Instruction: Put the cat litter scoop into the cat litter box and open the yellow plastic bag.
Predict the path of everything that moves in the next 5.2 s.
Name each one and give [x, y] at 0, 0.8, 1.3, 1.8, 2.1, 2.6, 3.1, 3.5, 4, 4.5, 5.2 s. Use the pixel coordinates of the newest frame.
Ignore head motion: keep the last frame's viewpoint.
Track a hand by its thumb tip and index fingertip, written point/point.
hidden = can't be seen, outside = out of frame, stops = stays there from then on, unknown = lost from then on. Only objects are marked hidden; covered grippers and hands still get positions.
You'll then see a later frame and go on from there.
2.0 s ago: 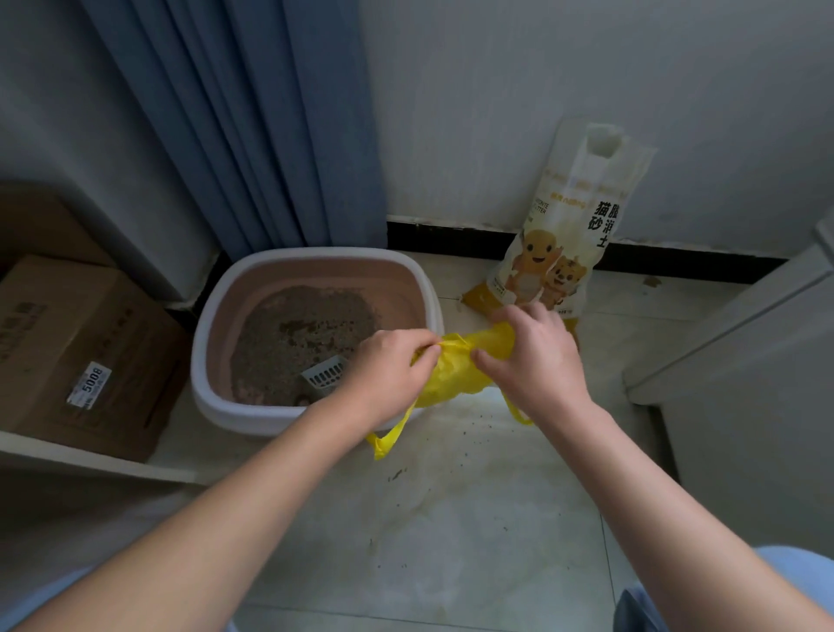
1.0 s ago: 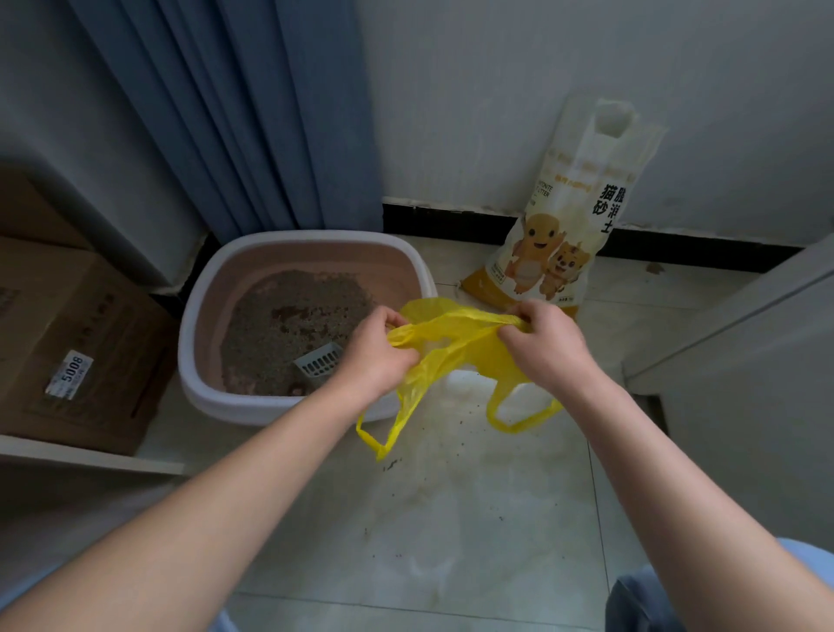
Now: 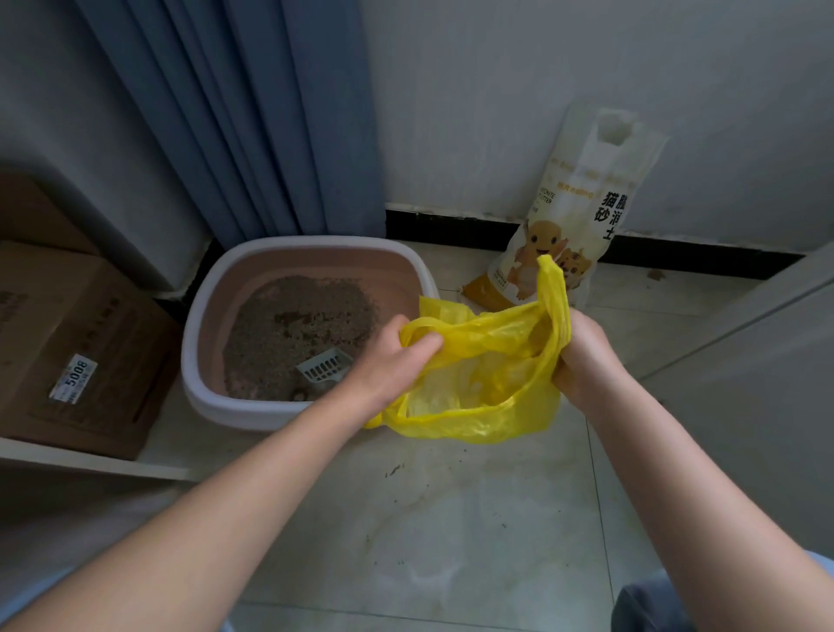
yellow plastic bag: [480, 371] [450, 328] [456, 332] [466, 331] [457, 332] [463, 337] [530, 348] [532, 411] [510, 412] [506, 413] [480, 415]
left hand: [440, 333]/[431, 346] [385, 304]/[354, 264] [392, 286]/[412, 301] [386, 302]/[401, 306] [369, 291]/[382, 299] [399, 276]/[427, 295] [482, 335]/[450, 298] [501, 398]/[512, 395] [476, 423]/[474, 403] [473, 440]/[472, 375] [462, 411]/[458, 401]
right hand: [524, 311]/[519, 319] [533, 350]/[516, 330] [527, 308]/[515, 325] [556, 307]/[518, 319] [559, 307]/[526, 312] [521, 316]/[537, 346] [571, 318]/[578, 348] [543, 389]/[550, 403] [511, 417]/[508, 402] [514, 438]/[527, 379] [504, 410]/[504, 410]

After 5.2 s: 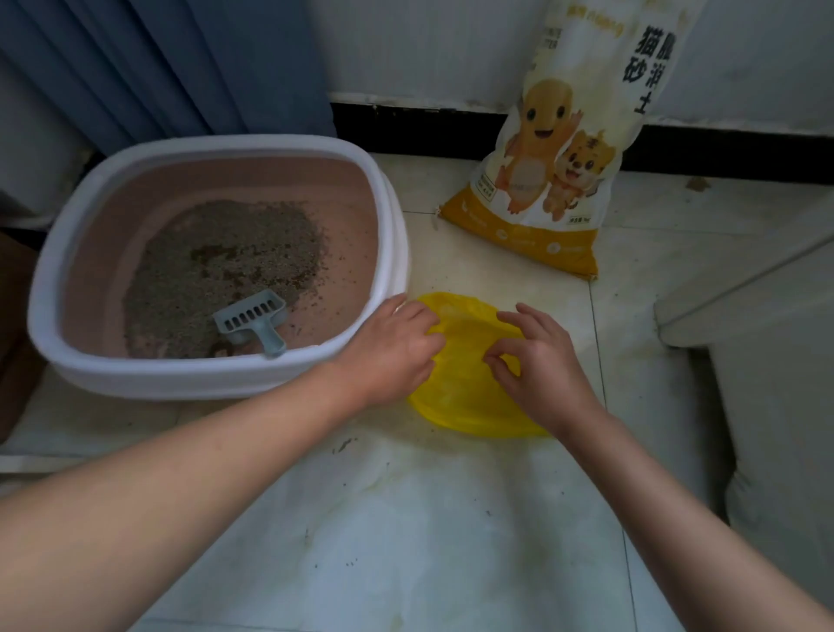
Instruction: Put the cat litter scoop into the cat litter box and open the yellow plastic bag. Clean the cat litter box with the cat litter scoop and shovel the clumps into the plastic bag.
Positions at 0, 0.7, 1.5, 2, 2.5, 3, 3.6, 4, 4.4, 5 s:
light blue litter scoop: [253, 317] [253, 317] [253, 317] [253, 317] [230, 314] [245, 313] [278, 317] [277, 292] [258, 330] [240, 320]
left hand: [428, 365]/[423, 352] [343, 280]/[319, 289] [70, 258]/[56, 274] [104, 306]/[98, 316] [179, 379]/[164, 339] [167, 375]/[152, 362] [182, 387]/[152, 375] [184, 380]/[152, 372] [192, 375]/[159, 370] [191, 373]/[160, 367]
right hand: [488, 363]/[488, 363] [403, 301]/[387, 288] [214, 255]/[241, 262] [227, 296]/[244, 301] [219, 339]/[242, 302] [240, 326]/[265, 322] [280, 308]/[294, 308] [269, 278]/[286, 281] [253, 318]/[278, 324] [238, 312]/[251, 315]

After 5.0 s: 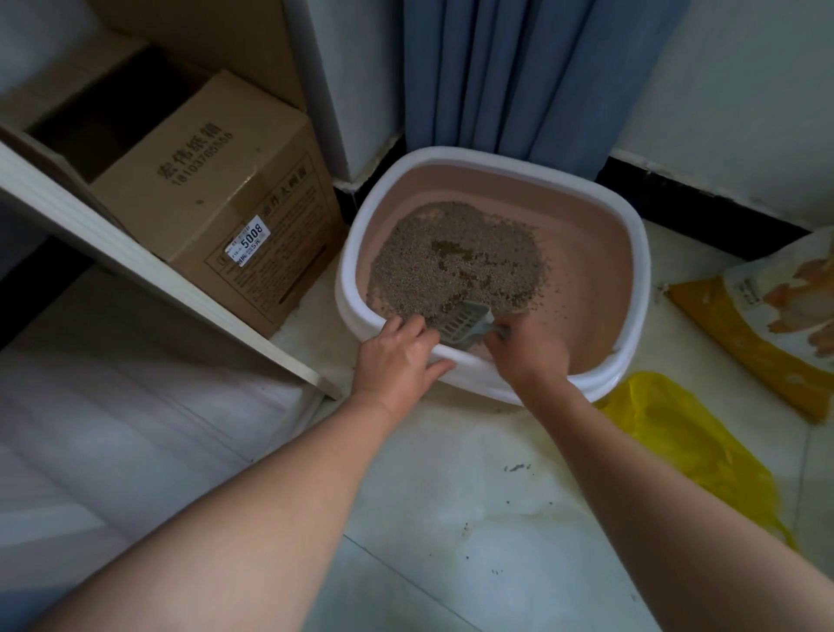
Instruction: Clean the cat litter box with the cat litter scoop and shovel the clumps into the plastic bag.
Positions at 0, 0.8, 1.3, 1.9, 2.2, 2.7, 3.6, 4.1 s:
light blue litter scoop: [467, 323] [456, 294] [442, 285] [473, 289] [493, 295] [544, 306] [718, 470] [747, 443]
left hand: [449, 365]/[428, 349] [449, 363]/[430, 347] [447, 366]/[427, 352] [453, 357]/[429, 345] [456, 356]/[433, 341] [527, 379]/[509, 347] [558, 384]/[545, 376] [554, 384]/[543, 373]
right hand: [493, 327]/[494, 330] [480, 318]/[485, 316] [485, 312]/[482, 307] [516, 322]/[514, 313] [535, 335]/[529, 320] [586, 356]/[583, 346] [757, 534]/[753, 530] [783, 508]/[755, 518]

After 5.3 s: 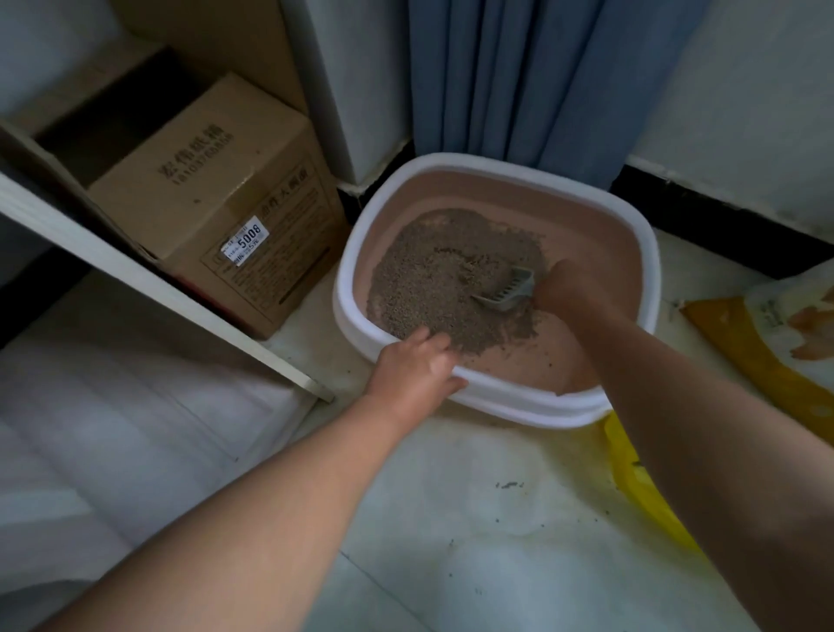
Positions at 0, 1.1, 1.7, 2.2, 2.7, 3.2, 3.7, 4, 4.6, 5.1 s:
light blue litter scoop: [508, 291] [419, 239] [408, 237] [446, 249] [491, 277] [532, 296] [666, 366] [714, 448] [694, 485] [702, 471]
left hand: [459, 391]/[442, 377] [458, 389]/[439, 374] [471, 367]/[453, 350] [472, 371]/[451, 353] [472, 371]/[453, 354] [466, 368]/[454, 352] [465, 371]/[458, 351] [468, 375]/[461, 353] [473, 381]/[463, 361] [473, 381]/[461, 364]
right hand: [546, 292]/[547, 290] [451, 248]/[447, 259] [446, 253]/[439, 269] [490, 273]/[483, 294] [538, 309]/[533, 338] [568, 337]/[557, 362] [687, 420]/[683, 442] [729, 497]/[725, 529] [699, 526]/[703, 557] [722, 512]/[675, 540]

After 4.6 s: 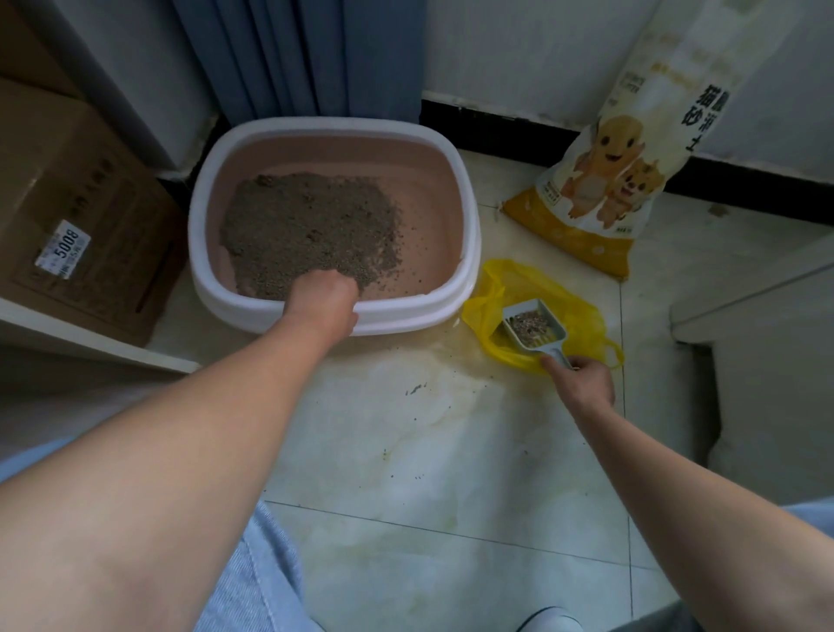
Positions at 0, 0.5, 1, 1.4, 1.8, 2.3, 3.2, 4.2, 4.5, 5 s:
light blue litter scoop: [536, 328] [536, 317] [538, 299] [558, 262] [503, 203] [375, 269] [284, 202] [265, 183] stops
left hand: [352, 310]/[338, 298] [352, 310]/[337, 301] [352, 310]/[337, 298] [352, 309]/[335, 297] [353, 308]/[340, 301] [335, 305]/[320, 299] [339, 298]/[329, 294] [318, 290]/[330, 295] stops
right hand: [545, 355]/[553, 374] [554, 338]/[534, 372] [560, 327]/[544, 355] [568, 299]/[557, 326] [521, 249]/[519, 279] [399, 270]/[404, 273] [305, 205]/[318, 208] [286, 205]/[292, 193] [285, 202]/[290, 191] [297, 209]/[298, 201]

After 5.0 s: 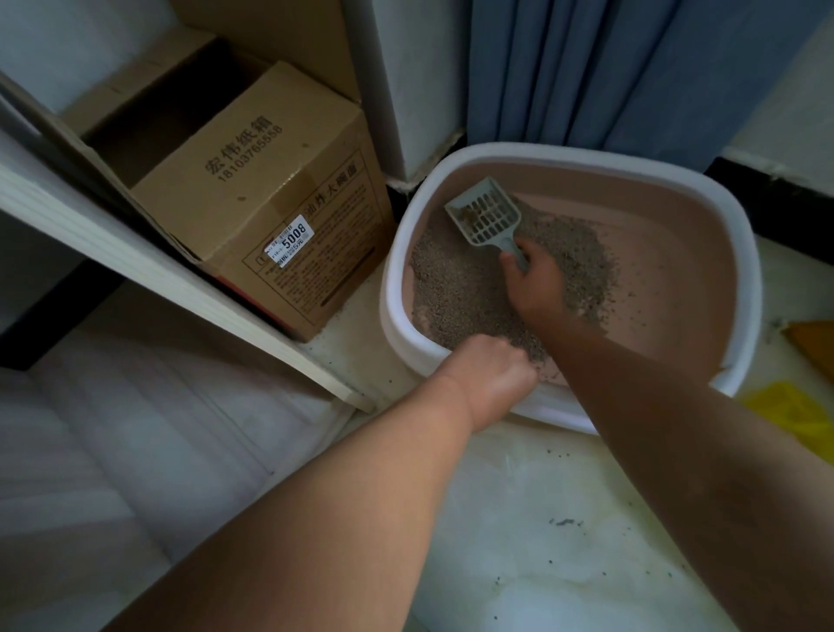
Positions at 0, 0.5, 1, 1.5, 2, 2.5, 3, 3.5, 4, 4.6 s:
light blue litter scoop: [485, 216] [531, 232] [596, 259] [720, 374] outside [818, 540] outside outside [668, 330] [590, 307]
left hand: [504, 366]/[516, 369] [504, 367]/[514, 369] [507, 368]/[517, 370] [521, 371]/[528, 365] [528, 375]/[534, 364] [521, 379]/[527, 366] [522, 378]/[527, 366] [523, 381]/[527, 367] [496, 378]/[484, 362] [473, 368]/[451, 365]
right hand: [506, 252]/[508, 242] [560, 275]/[557, 267] [631, 318]/[636, 299] [751, 450]/[757, 450] outside outside/[786, 620] outside outside [703, 384]/[712, 368] [614, 322]/[624, 326]

